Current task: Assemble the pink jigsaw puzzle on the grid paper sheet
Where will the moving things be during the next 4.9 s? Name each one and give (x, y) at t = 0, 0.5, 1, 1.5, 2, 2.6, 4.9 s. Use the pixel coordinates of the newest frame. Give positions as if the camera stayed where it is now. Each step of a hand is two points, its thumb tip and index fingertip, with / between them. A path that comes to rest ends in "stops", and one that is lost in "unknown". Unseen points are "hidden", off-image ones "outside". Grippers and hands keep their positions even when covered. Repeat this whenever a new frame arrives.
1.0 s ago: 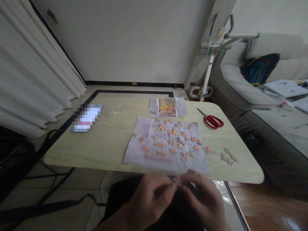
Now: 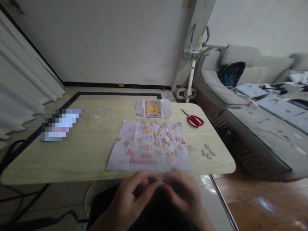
pale pink jigsaw piece: (160, 182) (158, 179) (150, 172) (121, 148) stops
yellow-orange jigsaw piece: (174, 127) (174, 127) (174, 127) (174, 127) (174, 124) (158, 122) (156, 125)
left hand: (155, 184)/(157, 180) (154, 184)/(158, 179) (142, 174)/(147, 170) (116, 154)/(120, 148) (115, 145)/(120, 137) (134, 127)/(138, 126) unknown
right hand: (164, 184)/(161, 183) (164, 181)/(160, 181) (166, 168)/(161, 162) (176, 127)/(176, 126) (174, 123)/(174, 125) (160, 121)/(159, 122) (158, 124)/(156, 125)

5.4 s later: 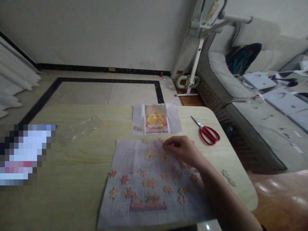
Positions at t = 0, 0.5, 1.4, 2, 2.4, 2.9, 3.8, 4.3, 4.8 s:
yellow-orange jigsaw piece: (163, 147) (164, 145) (178, 143) (183, 145) hidden hidden hidden hidden hidden
right hand: (165, 146)/(163, 148) (167, 145)/(165, 146) (180, 140)/(177, 143) (184, 146)/(181, 145) (172, 156)/(170, 155) (172, 158)/(172, 159) (167, 158)/(166, 159) (165, 159)/(165, 160) (167, 159)/(169, 160)

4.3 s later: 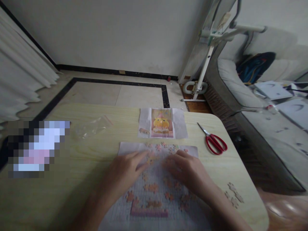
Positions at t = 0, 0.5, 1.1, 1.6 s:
left hand: (147, 164)/(151, 153) (148, 164)/(151, 154) (148, 164)/(151, 154) (151, 165)/(157, 155)

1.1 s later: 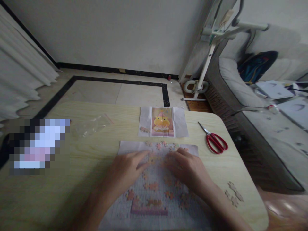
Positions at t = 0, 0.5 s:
right hand: (169, 162)/(170, 162) (167, 163)/(169, 169)

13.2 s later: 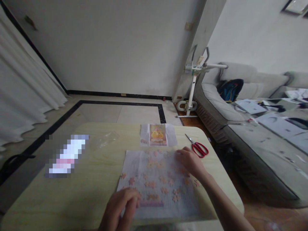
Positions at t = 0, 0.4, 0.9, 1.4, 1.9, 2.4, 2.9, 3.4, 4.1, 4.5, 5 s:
right hand: (178, 155)/(175, 154) (178, 156)/(176, 157) (159, 176)/(160, 178) (150, 190)/(150, 186) (152, 190)/(155, 194) (157, 188)/(156, 195) (154, 191)/(151, 186) (153, 187)/(152, 182) (156, 173)/(153, 170) (154, 171)/(153, 174) (155, 173)/(153, 172)

